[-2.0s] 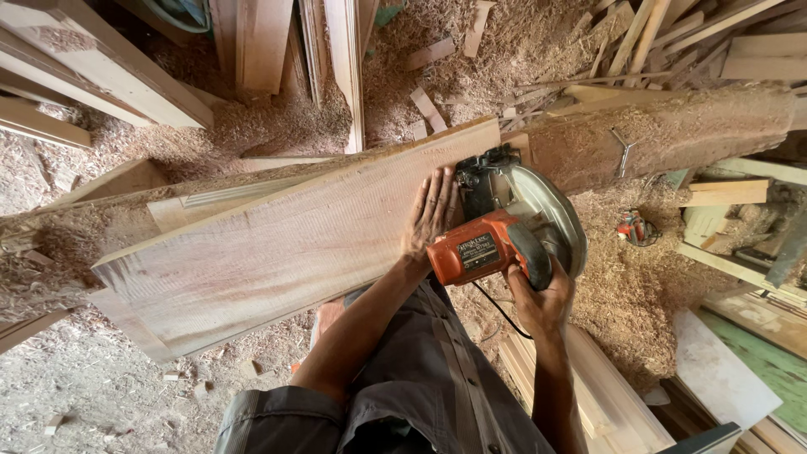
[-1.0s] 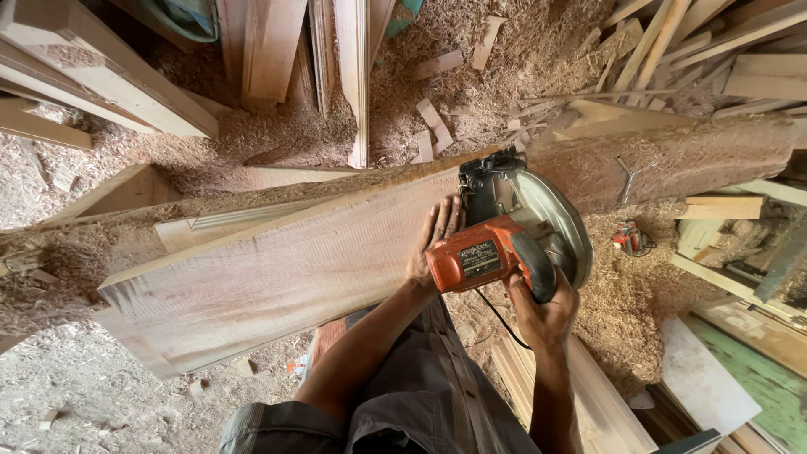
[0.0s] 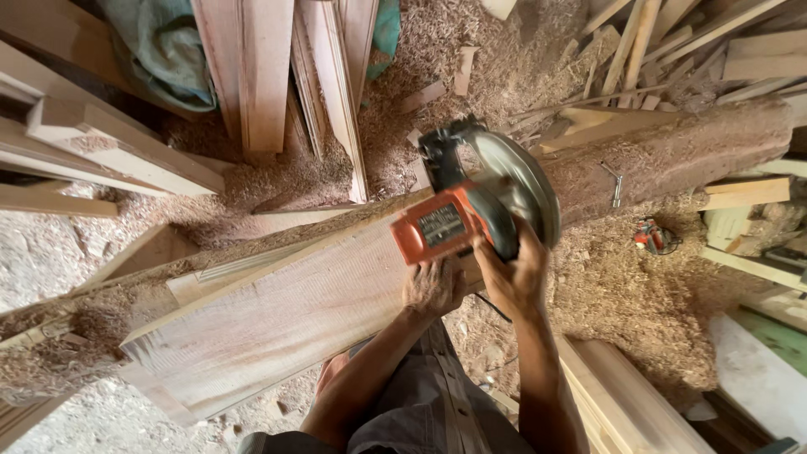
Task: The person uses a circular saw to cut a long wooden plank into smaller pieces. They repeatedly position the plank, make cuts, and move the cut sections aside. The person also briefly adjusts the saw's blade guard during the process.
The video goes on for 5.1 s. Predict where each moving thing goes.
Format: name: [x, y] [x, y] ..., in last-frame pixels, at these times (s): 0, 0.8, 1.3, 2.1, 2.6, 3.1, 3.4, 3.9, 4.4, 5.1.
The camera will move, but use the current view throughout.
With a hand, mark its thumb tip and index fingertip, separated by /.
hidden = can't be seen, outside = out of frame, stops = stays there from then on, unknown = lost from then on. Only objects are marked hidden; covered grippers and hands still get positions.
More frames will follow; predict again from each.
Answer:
orange circular saw: [479, 202] [568, 386] [576, 389] [577, 374] [562, 345] [503, 273] [499, 277] [506, 268] [480, 246] [464, 237]
Y-shaped metal socket wrench: [618, 179] [618, 179] [618, 179] [618, 179] [618, 179] [618, 179] [618, 179] [618, 179] [591, 292] [559, 326]
wide pale wooden plank: [303, 303] [394, 394] [457, 344] stops
small wooden offcut strip: hidden [494, 232] [427, 150] [359, 53] [387, 89] stops
left hand: [458, 270]/[451, 245] [482, 220]/[478, 206] [468, 161]/[463, 168] [354, 124]/[338, 122] [358, 208]/[356, 205] [510, 243]/[513, 228] [488, 282]/[496, 262] [498, 266]/[498, 248] [470, 288]/[486, 258] [475, 279]/[478, 274]
right hand: [478, 238]/[486, 225] [552, 407]/[571, 386] [551, 410]/[568, 390] [538, 400]/[559, 374] [543, 373]/[563, 349] [439, 302]/[472, 256] [510, 335]/[497, 320] [545, 209]/[544, 209] [536, 286]/[515, 279] [497, 314]/[477, 303]

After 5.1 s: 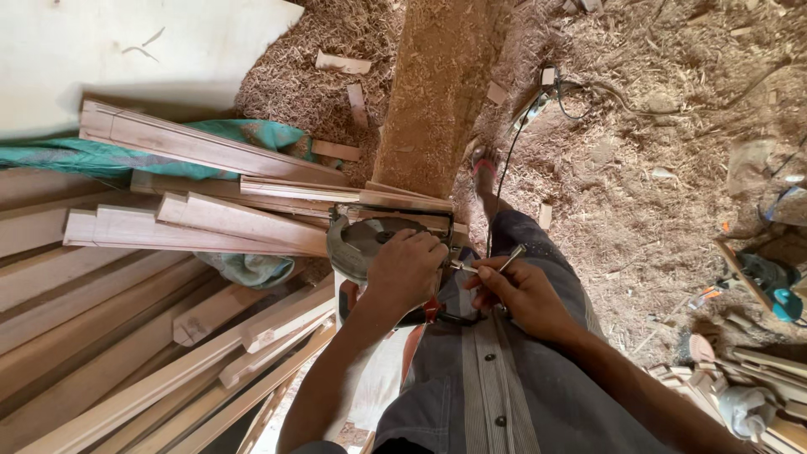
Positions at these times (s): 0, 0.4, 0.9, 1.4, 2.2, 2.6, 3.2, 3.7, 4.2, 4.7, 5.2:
orange circular saw: [385, 259] [382, 256] [380, 253] [379, 252] [374, 253] stops
Y-shaped metal socket wrench: [492, 274] [489, 281] [487, 274] [476, 263] [489, 268] [496, 272] [481, 263] [485, 269] [482, 264] [477, 253] [481, 266]
left hand: [438, 265]/[438, 258] [435, 278]/[443, 257] [433, 285]/[442, 257] [429, 282]/[440, 256] [426, 281]/[436, 257] [428, 278]/[435, 255] [424, 274]/[432, 251] [426, 274]/[433, 253] [424, 273]/[432, 254] [432, 271]/[432, 256] [434, 271]/[432, 253]
right hand: [488, 272]/[473, 271] [489, 271]/[470, 271] [475, 288]/[460, 284] [477, 302]/[461, 281] [480, 313]/[474, 290] [486, 304]/[464, 277] [464, 276]/[447, 271] [479, 300]/[454, 270] [474, 296]/[451, 269] [462, 288]/[443, 265] [473, 266]/[465, 251]

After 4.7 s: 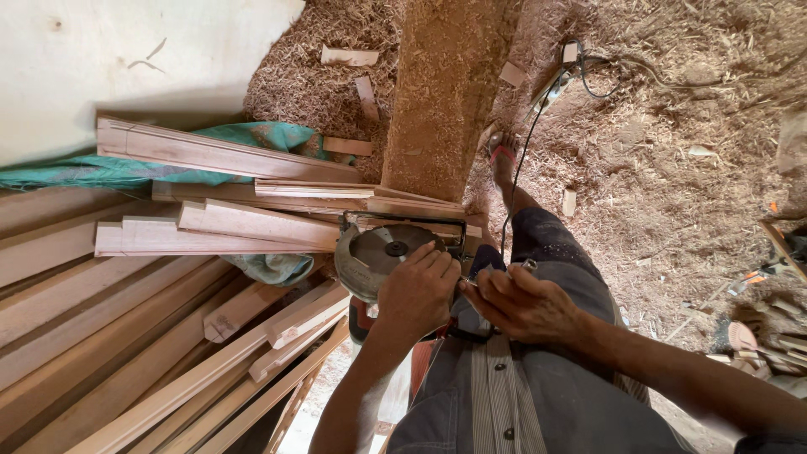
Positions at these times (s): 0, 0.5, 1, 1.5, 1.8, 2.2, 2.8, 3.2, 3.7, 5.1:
orange circular saw: [391, 265] [392, 263] [394, 272] [399, 268] [406, 275] [409, 274] [423, 276] [455, 247] [659, 248] [655, 239]
Y-shaped metal socket wrench: [502, 285] [506, 288] [503, 293] [512, 283] [556, 179] outside outside stops
wide pale wooden plank: [396, 395] [396, 395] [396, 395] [396, 395] [396, 395] [396, 395] [396, 395] [396, 395] [399, 353] [393, 438]
left hand: [454, 283]/[452, 268] [455, 283]/[453, 265] [447, 280]/[453, 266] [454, 280]/[458, 263] [461, 284]/[460, 259] [422, 300]/[383, 281] [381, 328]/[378, 288] [389, 294]/[376, 292] [394, 284]/[373, 278] [397, 334]/[388, 310]
right hand: [485, 300]/[465, 279] [496, 277]/[487, 259] [514, 302]/[499, 283] [507, 277]/[514, 289] [549, 187]/[546, 189] outside [466, 343]/[428, 323] [472, 293]/[446, 257] [643, 283]/[655, 234] [656, 276]/[658, 221]

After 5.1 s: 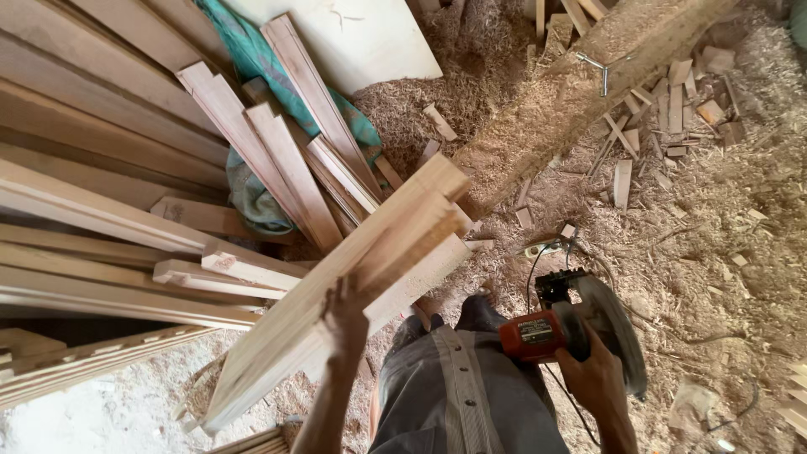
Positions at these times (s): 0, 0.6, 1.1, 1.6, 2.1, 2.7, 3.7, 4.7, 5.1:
orange circular saw: [574, 328] [565, 335] [481, 280] [485, 275] [491, 272] [478, 263] [461, 243] [438, 228] [441, 223]
wide wooden plank with dark knot: [330, 271] [362, 296] [350, 312] [345, 309] [347, 308] [349, 308] [353, 315] [341, 319] [344, 318]
left hand: [343, 299]/[352, 274] [433, 309]/[407, 269] [447, 258]/[419, 229] [455, 263]/[430, 227] [458, 263]/[437, 227] [463, 264]/[438, 228] [463, 271]/[442, 234] [469, 280]/[443, 241] [467, 279]/[447, 243]
right hand: [564, 352]/[580, 320] [557, 364]/[572, 333] [483, 310]/[490, 294] [493, 306]/[502, 295] [499, 305]/[507, 296] [484, 295]/[491, 286] [467, 277]/[473, 267] [443, 258]/[447, 246] [446, 252]/[450, 239]

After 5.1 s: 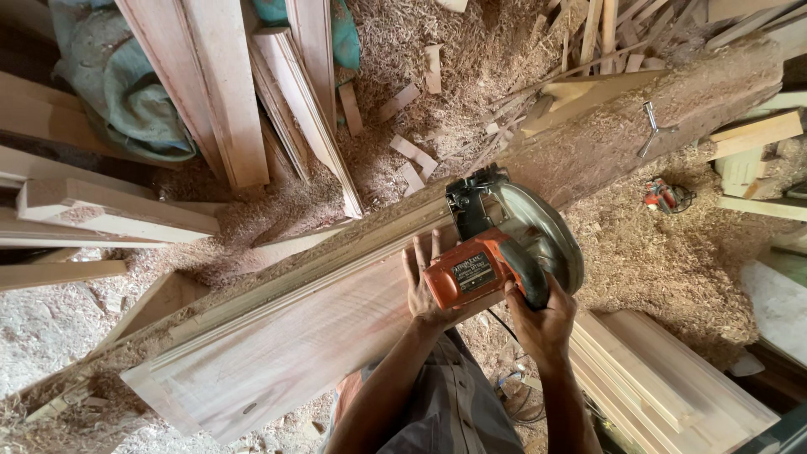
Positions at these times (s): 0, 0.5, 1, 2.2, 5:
orange circular saw: [504, 246] [500, 213] [587, 351] [591, 327] hidden
wide wooden plank with dark knot: [322, 322] [321, 337] [334, 325] [253, 327] [253, 327]
narrow wooden board: [227, 91] [227, 91] [227, 91] [227, 91] [295, 153]
left hand: [482, 293]/[459, 243] [461, 276]/[450, 246] [450, 263]/[435, 233] [577, 365]/[601, 350] [304, 184]/[306, 160]
right hand: [509, 286]/[516, 271] [500, 251]/[512, 235] [580, 380]/[602, 359] [546, 387]/[540, 360] [506, 326]/[513, 294]

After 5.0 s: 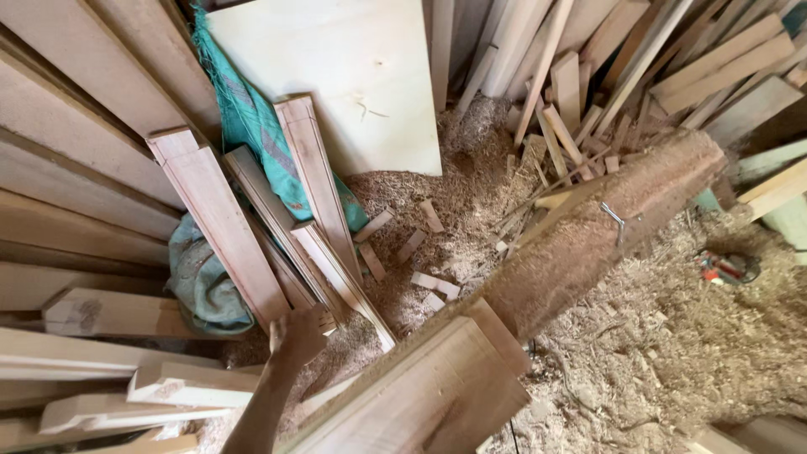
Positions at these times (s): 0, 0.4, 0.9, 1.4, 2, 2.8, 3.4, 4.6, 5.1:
orange circular saw: hidden outside outside outside [561, 435] [526, 404] [522, 397] [511, 378] [500, 368]
narrow wooden board: [303, 309] [322, 382] [367, 426] [399, 423] outside [372, 453] [373, 452] outside outside
left hand: [318, 333]/[320, 313] outside outside [433, 411]/[398, 378] [476, 387]/[455, 357] [477, 387]/[454, 353] [480, 385]/[455, 352] [472, 390]/[457, 356] [490, 401]/[459, 358]
right hand: outside/[547, 419] outside outside outside outside/[574, 446] [547, 448]/[548, 426] [542, 442]/[545, 426] [528, 425]/[534, 413] [512, 408]/[517, 394]

